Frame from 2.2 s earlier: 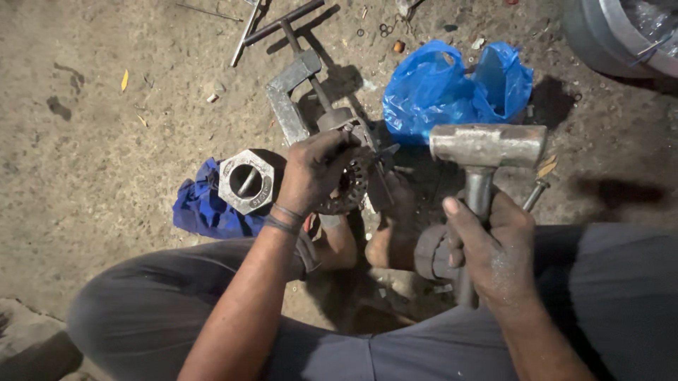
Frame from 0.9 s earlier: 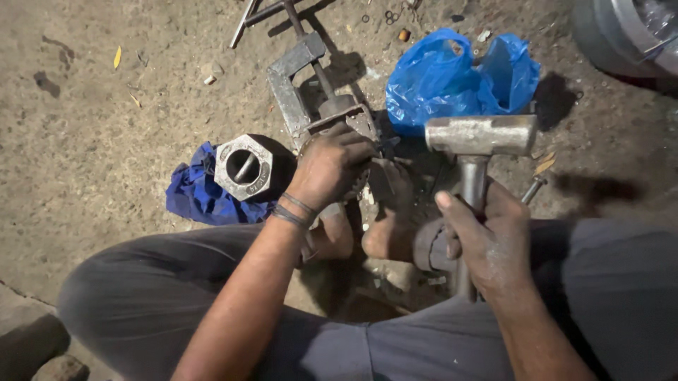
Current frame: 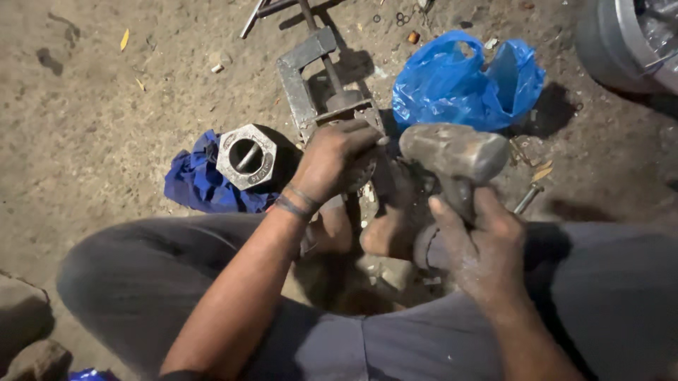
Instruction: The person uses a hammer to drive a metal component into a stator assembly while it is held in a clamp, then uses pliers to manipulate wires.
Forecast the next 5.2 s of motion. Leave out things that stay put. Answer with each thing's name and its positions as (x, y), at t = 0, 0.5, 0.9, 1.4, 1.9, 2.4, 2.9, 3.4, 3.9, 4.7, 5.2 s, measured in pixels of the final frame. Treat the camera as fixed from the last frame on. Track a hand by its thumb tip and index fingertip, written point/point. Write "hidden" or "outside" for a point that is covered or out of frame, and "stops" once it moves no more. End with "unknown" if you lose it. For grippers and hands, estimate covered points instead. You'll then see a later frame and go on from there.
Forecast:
steel hammer: (457, 184) (485, 168) (491, 154) (483, 161) (453, 186) (461, 167) (439, 168) (450, 164) (453, 162) (432, 125) (462, 92)
thin metal punch: (376, 143) (364, 126) (359, 130) (375, 152) (371, 153) (362, 144) (357, 131) (352, 117) (346, 102) (360, 115) (358, 110)
round slotted stator: (349, 164) (349, 164) (349, 164) (349, 164) (349, 164) (349, 164) (349, 164) (346, 147) (343, 153) stops
left hand: (367, 155)/(376, 140) (371, 141)/(369, 130) (370, 143)/(377, 126) (371, 160)/(381, 143) (368, 157)/(377, 144) (363, 151)/(371, 135) (334, 87)/(331, 86) (335, 129)/(310, 132) (358, 117)/(356, 106) (358, 135)/(367, 115) (362, 131)/(361, 116)
right hand: (438, 202)/(461, 213) (462, 185)/(465, 197) (468, 172)/(469, 195) (461, 180)/(467, 203) (437, 200)/(452, 200) (443, 187)/(462, 197) (425, 184)/(435, 204) (432, 183)/(440, 202) (435, 183)/(443, 206) (420, 152)/(434, 153) (437, 132)/(448, 139)

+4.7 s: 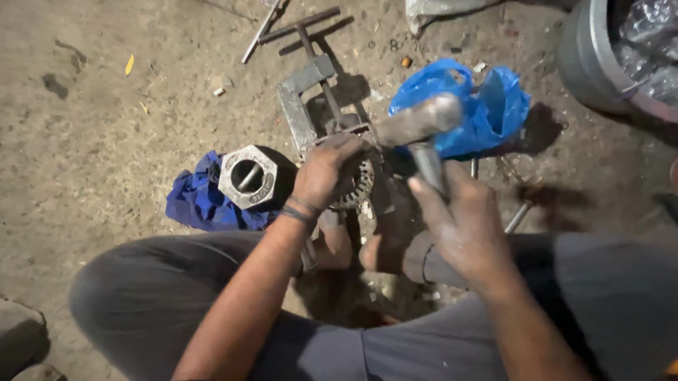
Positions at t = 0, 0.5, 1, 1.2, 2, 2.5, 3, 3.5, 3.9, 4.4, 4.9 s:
steel hammer: (425, 153) (452, 124) (421, 143) (412, 146) (430, 130) (424, 147) (420, 156) (392, 158) (392, 162) (442, 144) (436, 150)
left hand: (356, 160)/(365, 141) (360, 156)/(359, 142) (359, 159)/(360, 144) (358, 156)/(360, 141) (359, 153)/(356, 143) (353, 156)/(353, 139) (330, 160)/(320, 146) (333, 161)/(321, 150) (330, 164)/(322, 149) (358, 149)/(357, 135) (358, 147)/(357, 130)
right hand: (415, 178)/(427, 179) (430, 160)/(440, 167) (401, 172)/(419, 163) (403, 171)/(423, 171) (416, 160)/(428, 165) (410, 165)/(423, 179) (408, 175)/(419, 192) (386, 179)/(405, 176) (389, 184)/(402, 180) (424, 164)/(432, 182) (420, 169)/(426, 185)

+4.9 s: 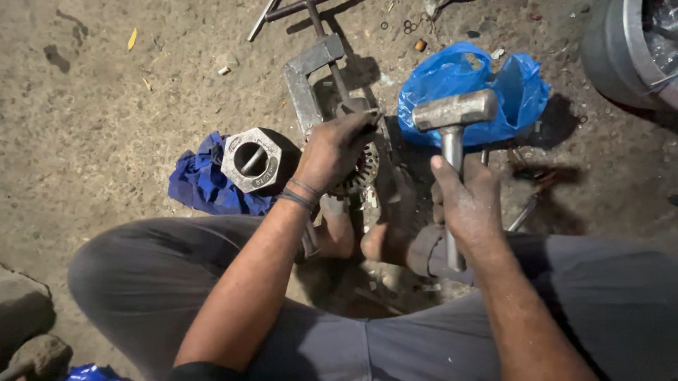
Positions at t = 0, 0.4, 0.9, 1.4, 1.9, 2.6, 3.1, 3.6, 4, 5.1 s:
steel hammer: (452, 141) (459, 131) (454, 123) (440, 120) (458, 101) (463, 108) (465, 113) (472, 105) (444, 117) (432, 113)
right hand: (434, 160)/(439, 176) (437, 161)/(448, 176) (432, 151)/(443, 165) (431, 147)/(439, 157) (444, 130)/(450, 146) (447, 134)/(454, 150) (450, 137)/(455, 153) (456, 135)/(460, 147) (436, 147)/(442, 151) (426, 141)/(436, 144)

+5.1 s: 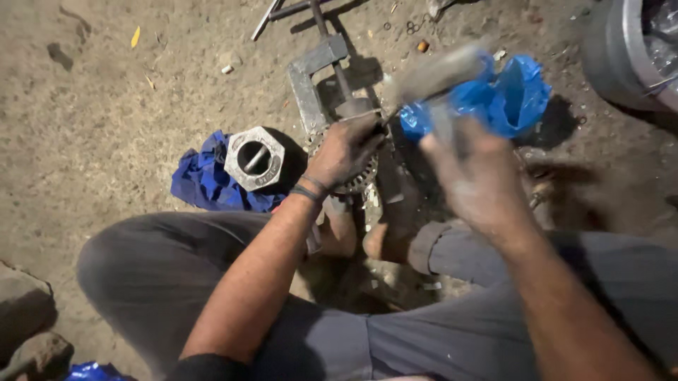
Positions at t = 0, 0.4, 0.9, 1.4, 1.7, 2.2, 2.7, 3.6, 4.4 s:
steel hammer: (443, 111) (481, 99) (409, 118) (431, 114) (470, 92) (457, 116) (453, 121) (460, 120) (455, 125)
thin metal punch: (386, 120) (371, 120) (369, 125) (367, 110) (360, 102) (344, 82) hidden hidden (365, 110)
round slotted stator: (347, 163) (347, 163) (347, 163) (347, 163) (347, 163) (345, 153) (355, 147) (352, 160) (356, 166)
left hand: (380, 140)/(380, 126) (374, 131)/(371, 119) (377, 133)/(371, 126) (364, 120)/(356, 113) (370, 114)/(367, 109) (365, 99)/(368, 98) (345, 138)/(332, 118) (333, 149)/(320, 137) (369, 120)/(370, 109)
right hand: (436, 139)/(445, 143) (463, 129)/(467, 146) (407, 141)/(420, 139) (422, 134)/(430, 149) (449, 119)/(455, 137) (441, 138)/(445, 152) (436, 145)/(442, 155) (442, 144)/(448, 154) (436, 149)/(444, 160)

